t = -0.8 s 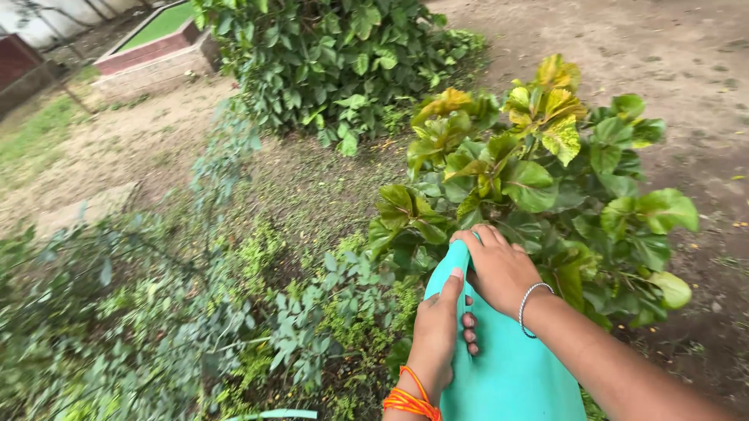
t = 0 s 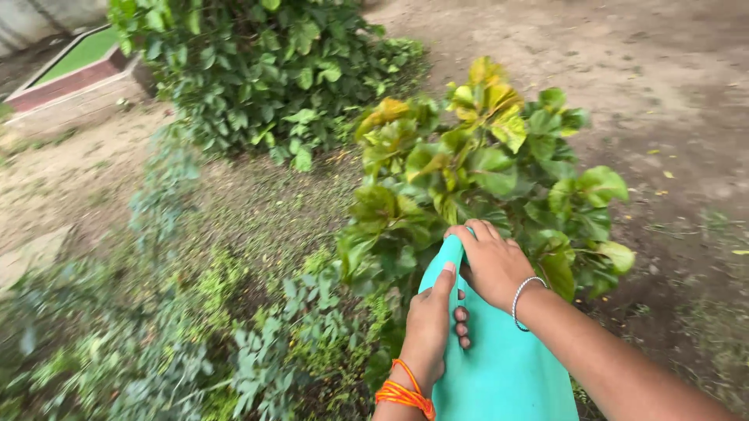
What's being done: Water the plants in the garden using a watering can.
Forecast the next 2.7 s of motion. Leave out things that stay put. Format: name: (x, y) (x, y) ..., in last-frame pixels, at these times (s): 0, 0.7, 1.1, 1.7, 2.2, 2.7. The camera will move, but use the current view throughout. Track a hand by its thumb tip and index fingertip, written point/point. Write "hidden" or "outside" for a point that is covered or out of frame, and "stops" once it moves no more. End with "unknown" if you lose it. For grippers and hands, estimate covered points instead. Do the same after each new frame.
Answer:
turquoise plastic watering can: (495, 341) (527, 349) (493, 354) (495, 356) (610, 367) (586, 338)
left hand: (449, 265)/(460, 298) (484, 269)/(494, 304) (443, 278)/(458, 310) (444, 282)/(459, 314) (578, 277)/(582, 315) (547, 252)/(555, 289)
right hand: (464, 269)/(452, 235) (499, 273)/(484, 236) (456, 279)/(445, 245) (459, 281)/(443, 244) (582, 284)/(571, 240) (556, 259)/(542, 218)

